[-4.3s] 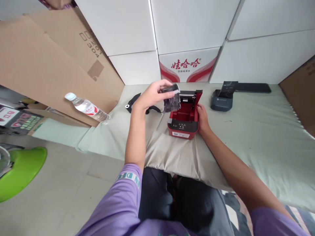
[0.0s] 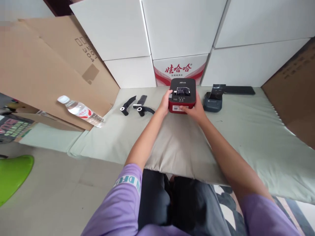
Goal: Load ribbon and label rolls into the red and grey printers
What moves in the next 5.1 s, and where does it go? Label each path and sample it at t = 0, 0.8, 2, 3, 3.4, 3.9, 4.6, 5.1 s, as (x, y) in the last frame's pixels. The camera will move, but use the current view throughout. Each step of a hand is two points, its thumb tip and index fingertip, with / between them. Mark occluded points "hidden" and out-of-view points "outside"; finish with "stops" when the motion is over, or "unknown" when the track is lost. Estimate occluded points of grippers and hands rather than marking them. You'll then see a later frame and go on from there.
small grey printer: (213, 102) (212, 100) (178, 126) stops
black ribbon roll with long loose end: (218, 92) (218, 92) (177, 119) (178, 120) stops
right hand: (179, 110)/(189, 88) (204, 104)/(232, 94) (171, 135)/(187, 109) (174, 137)/(184, 109) (173, 138)/(185, 108) (174, 136)/(184, 109) (175, 137)/(185, 107) (176, 139)/(186, 105)

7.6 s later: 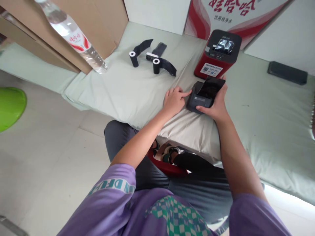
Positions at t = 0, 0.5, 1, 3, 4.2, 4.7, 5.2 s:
small grey printer: (200, 98) (201, 98) (202, 99) (201, 96) (202, 94) stops
black ribbon roll with long loose end: (211, 88) (210, 88) (212, 88) (221, 93) (222, 94) (222, 93) (225, 93)
left hand: (180, 97)/(191, 92) (182, 95)/(192, 88) (181, 96)/(191, 91) (189, 92)/(195, 88) (192, 84)/(204, 88) (192, 87)/(201, 91) (194, 83)/(202, 86)
right hand: (194, 111)/(220, 75) (194, 110)/(222, 74) (194, 109)/(222, 75) (189, 109)/(227, 81) (184, 111)/(228, 82) (180, 120)/(215, 86) (187, 106)/(234, 73)

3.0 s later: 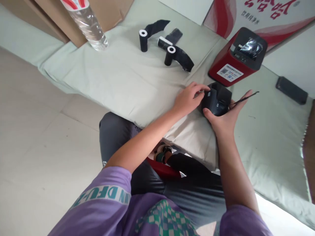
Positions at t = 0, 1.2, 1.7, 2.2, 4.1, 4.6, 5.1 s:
small grey printer: (216, 100) (220, 98) (221, 98) stops
black ribbon roll with long loose end: (241, 100) (245, 102) (246, 102) (253, 102) stops
left hand: (203, 92)/(210, 90) (211, 85)/(222, 91) (210, 88)/(218, 94) (215, 84)/(221, 89) (219, 91)/(215, 95) (219, 88)/(216, 92) (221, 89)/(217, 93)
right hand: (201, 112)/(249, 88) (195, 114)/(255, 90) (187, 123)/(239, 91) (204, 110)/(265, 80) unknown

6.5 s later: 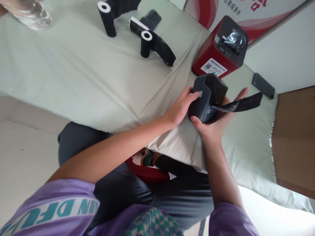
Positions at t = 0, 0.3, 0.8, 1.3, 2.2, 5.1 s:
small grey printer: (208, 98) (205, 99) (200, 100) (200, 101) (202, 107) (201, 100)
black ribbon roll with long loose end: (239, 105) (235, 104) (221, 108) (227, 92) (206, 93) (208, 97)
left hand: (202, 87)/(199, 97) (197, 90)/(196, 99) (197, 89)/(197, 88) (193, 97)/(198, 77) (190, 104)/(198, 98) (203, 91)/(201, 82)
right hand: (180, 116)/(230, 80) (186, 111)/(258, 84) (199, 113)/(220, 87) (187, 114)/(229, 84) (186, 119)/(223, 84) (188, 114)/(202, 100)

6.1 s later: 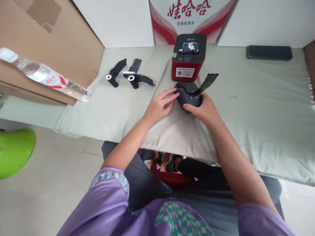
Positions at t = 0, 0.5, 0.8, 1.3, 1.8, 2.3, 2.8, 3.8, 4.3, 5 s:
small grey printer: (188, 96) (188, 96) (188, 96) (186, 97) (187, 97) (187, 96) (187, 96) (185, 102) stops
black ribbon roll with long loose end: (207, 83) (207, 83) (207, 83) (204, 83) (206, 85) (208, 85) (208, 84) (193, 94) (189, 95) (187, 93)
left hand: (172, 101)/(181, 95) (172, 102)/(181, 93) (174, 101)/(179, 93) (174, 101)/(177, 100) (174, 101)/(178, 96) (175, 101)/(178, 95) (175, 101)/(179, 95) (171, 97)/(176, 97) (170, 94)/(175, 81) (182, 96)/(184, 93)
right hand: (183, 106)/(189, 97) (183, 105)/(191, 96) (182, 105)/(190, 97) (181, 108)/(188, 98) (181, 106)/(188, 97) (182, 105)/(190, 96) (182, 105)/(190, 96) (177, 109)/(193, 99) (180, 106)/(189, 96) (201, 105)/(188, 106)

